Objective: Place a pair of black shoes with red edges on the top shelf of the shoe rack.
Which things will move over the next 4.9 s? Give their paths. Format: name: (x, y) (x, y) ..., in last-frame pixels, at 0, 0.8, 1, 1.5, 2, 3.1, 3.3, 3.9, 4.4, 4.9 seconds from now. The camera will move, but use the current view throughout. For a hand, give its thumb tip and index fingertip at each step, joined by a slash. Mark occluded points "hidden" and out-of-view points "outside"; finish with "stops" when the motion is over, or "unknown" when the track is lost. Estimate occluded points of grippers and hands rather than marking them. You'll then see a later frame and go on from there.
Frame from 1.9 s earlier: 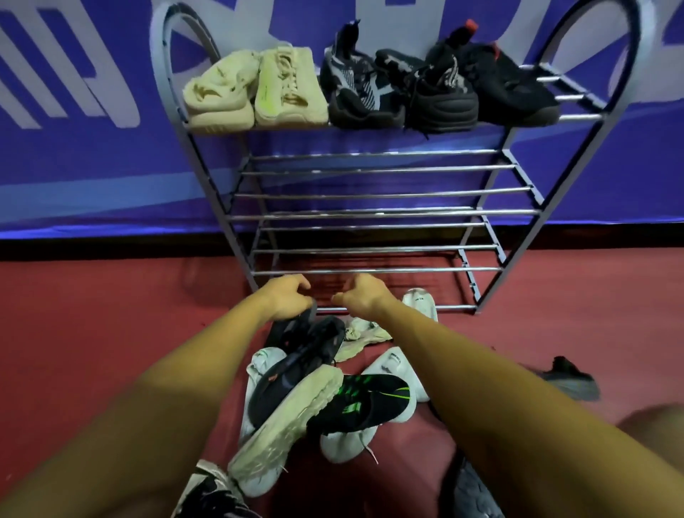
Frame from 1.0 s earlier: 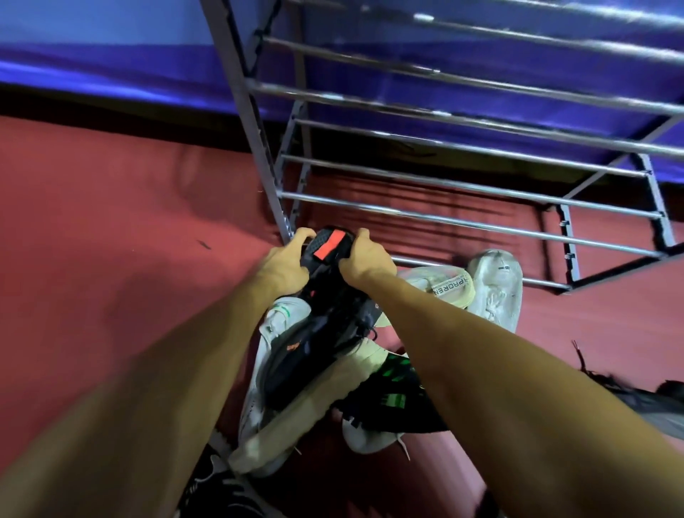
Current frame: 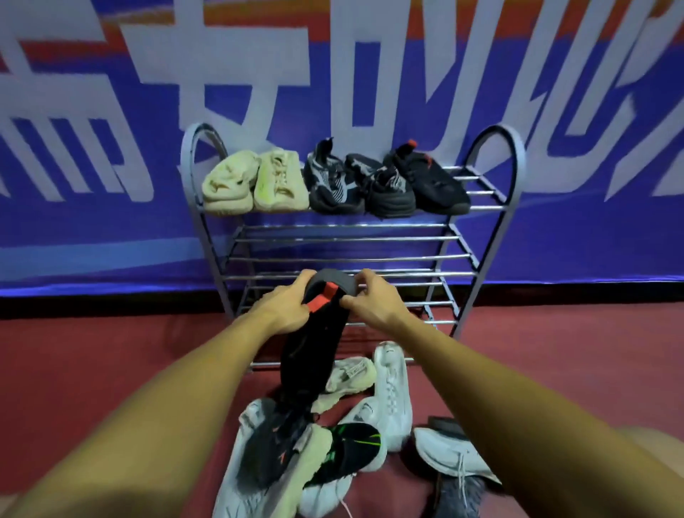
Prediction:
black shoe with red heel tab: (315, 336) (381, 270) (388, 227) (375, 197) (374, 175) (437, 166) (465, 179) (488, 180) (485, 181) (485, 184)
left hand: (326, 296)/(317, 273) (363, 210)/(354, 223) (365, 218)/(362, 234) (326, 178)/(344, 196) (335, 181)/(339, 181) (456, 181)/(421, 165) (486, 203)/(448, 177) (499, 213)/(468, 187) (489, 232)/(473, 190) (410, 268)/(410, 249)
right hand: (341, 300)/(353, 291) (383, 252)/(378, 256) (399, 205)/(400, 221) (448, 181)/(427, 198) (440, 195)/(422, 208) (475, 189)/(467, 196) (492, 186)/(481, 195) (522, 189)/(511, 192) (525, 193)/(521, 195) (460, 257)/(456, 261)

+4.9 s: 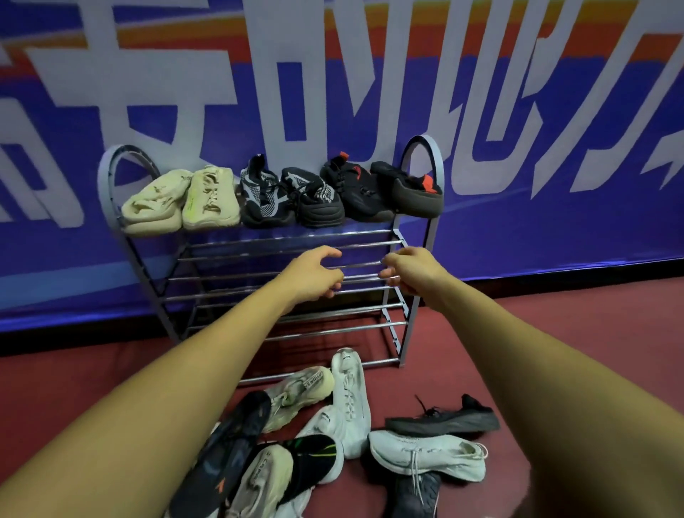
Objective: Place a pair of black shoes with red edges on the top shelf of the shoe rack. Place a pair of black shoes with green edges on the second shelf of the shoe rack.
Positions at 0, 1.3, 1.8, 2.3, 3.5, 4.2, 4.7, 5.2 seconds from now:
black shoe with green stripes: (311, 462) (311, 462) (300, 455) (281, 412) (222, 323) (192, 291) (190, 275) (190, 268)
left hand: (340, 275)/(342, 256) (313, 438)/(316, 424) (310, 434)/(313, 424) (273, 392)/(278, 378) (207, 293)/(193, 307) (171, 307)/(171, 303) (162, 302)/(169, 291) (190, 304)/(181, 289)
right hand: (387, 261)/(387, 265) (338, 442)/(344, 448) (323, 437)/(329, 436) (300, 362)/(298, 358) (241, 324)/(246, 321) (204, 311)/(212, 293) (197, 310)/(199, 278) (197, 295)/(209, 269)

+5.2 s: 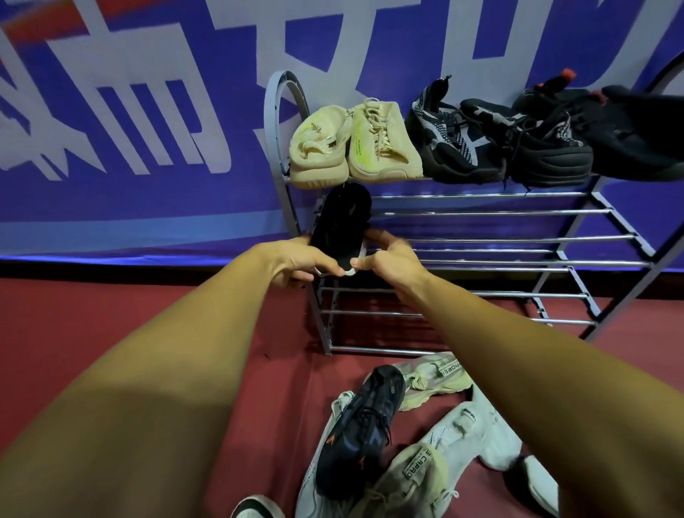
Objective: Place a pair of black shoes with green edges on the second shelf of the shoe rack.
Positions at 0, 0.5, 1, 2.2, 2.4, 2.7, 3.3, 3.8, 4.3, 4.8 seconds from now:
black shoe with green stripes: outside outside outside outside outside outside outside (549, 354) (483, 346) (470, 346)
left hand: (345, 271)/(334, 252) (345, 280)/(328, 253) (400, 336)/(387, 294) outside outside outside (542, 488)/(531, 486) (434, 336)/(468, 330) (423, 345)/(422, 338) (430, 284)/(421, 323)
right hand: (352, 261)/(361, 230) (358, 272)/(364, 247) (449, 337)/(449, 313) outside outside outside (562, 493)/(564, 493) (545, 338)/(520, 311) (477, 292)/(466, 285) (442, 293)/(428, 287)

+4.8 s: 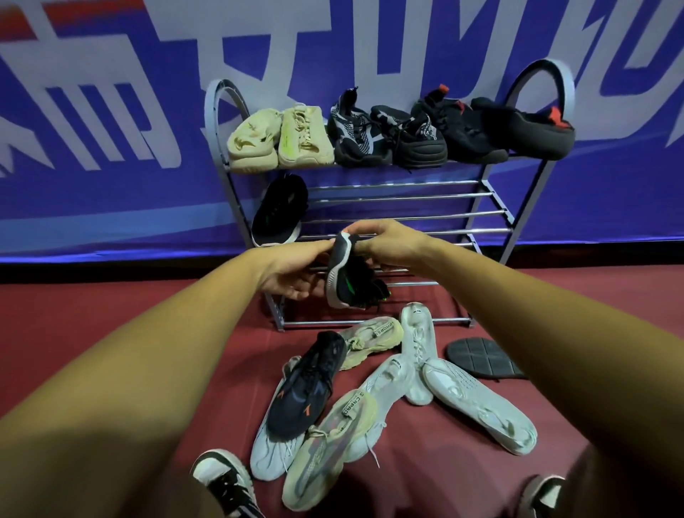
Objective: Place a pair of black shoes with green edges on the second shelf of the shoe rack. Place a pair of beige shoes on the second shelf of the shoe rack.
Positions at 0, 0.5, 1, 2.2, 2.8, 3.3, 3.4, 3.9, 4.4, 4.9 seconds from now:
black shoe with green stripes: (354, 273) (352, 278) (341, 250) (334, 215) (322, 218) stops
left hand: (340, 243)/(333, 272) (336, 286)/(337, 281) (325, 240)/(321, 242) (322, 244)/(324, 244) (316, 256)/(305, 222) (319, 253)/(307, 230) (320, 268)/(303, 234) (353, 337)/(349, 325) (355, 391)/(357, 387) (349, 412)/(346, 391)
right hand: (348, 249)/(338, 245) (372, 233)/(371, 248) (368, 271)/(358, 271) (336, 244)/(337, 217) (330, 247)/(332, 232) (329, 237)/(337, 232) (333, 241)/(338, 242) (367, 318)/(373, 322) (380, 389)/(387, 390) (362, 398)/(372, 396)

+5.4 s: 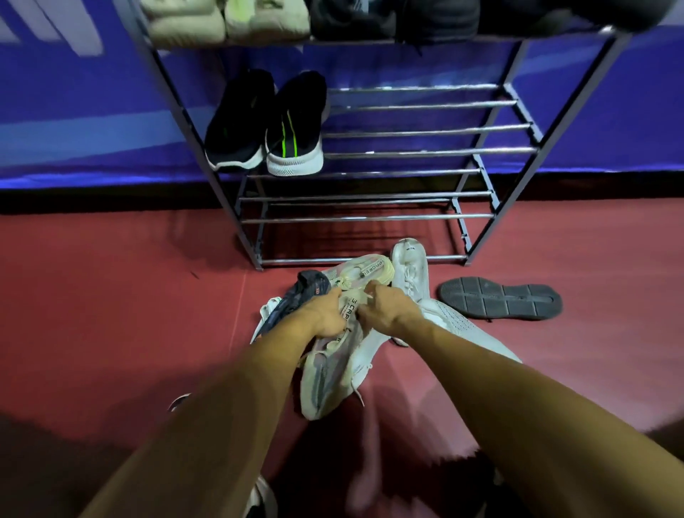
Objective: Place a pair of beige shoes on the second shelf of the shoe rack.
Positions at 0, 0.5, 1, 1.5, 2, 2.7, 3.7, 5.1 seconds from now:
beige mesh sneaker: (333, 355) (343, 280) (359, 218) (369, 190) (368, 161) (353, 142) (355, 130) (353, 123)
left hand: (340, 323)/(338, 296) (341, 246)/(349, 211) (347, 199)/(353, 203) (355, 173)/(352, 187) (354, 216)/(341, 220) (343, 179)/(338, 181) (376, 173)/(339, 145) (352, 257)/(338, 240)
right hand: (362, 306)/(369, 298) (378, 195)/(384, 198) (411, 136)/(423, 163) (393, 198)/(387, 195) (392, 169)/(393, 164) (370, 203)/(367, 184) (376, 167)/(382, 155) (384, 253)/(388, 251)

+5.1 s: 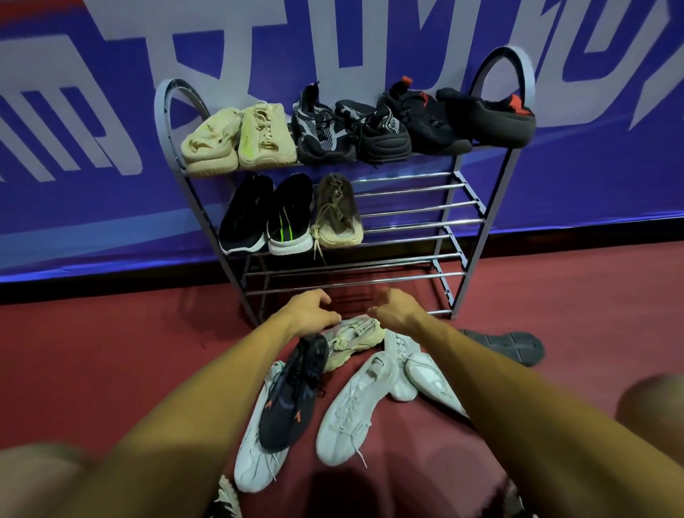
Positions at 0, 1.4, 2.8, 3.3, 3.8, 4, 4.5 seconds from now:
beige mesh sneaker: (353, 339) (357, 328) (385, 237) (374, 205) (379, 208) stops
left hand: (341, 317)/(329, 303) (351, 343)/(354, 342) (373, 239)/(373, 240) (364, 215)/(343, 242) (380, 216)/(368, 213) (381, 218)/(369, 209) (384, 227)/(368, 216)
right hand: (368, 312)/(371, 309) (375, 326)/(384, 318) (411, 207)/(408, 222) (429, 195)/(422, 201) (389, 223)/(393, 223) (389, 223)/(388, 232) (394, 226)/(403, 226)

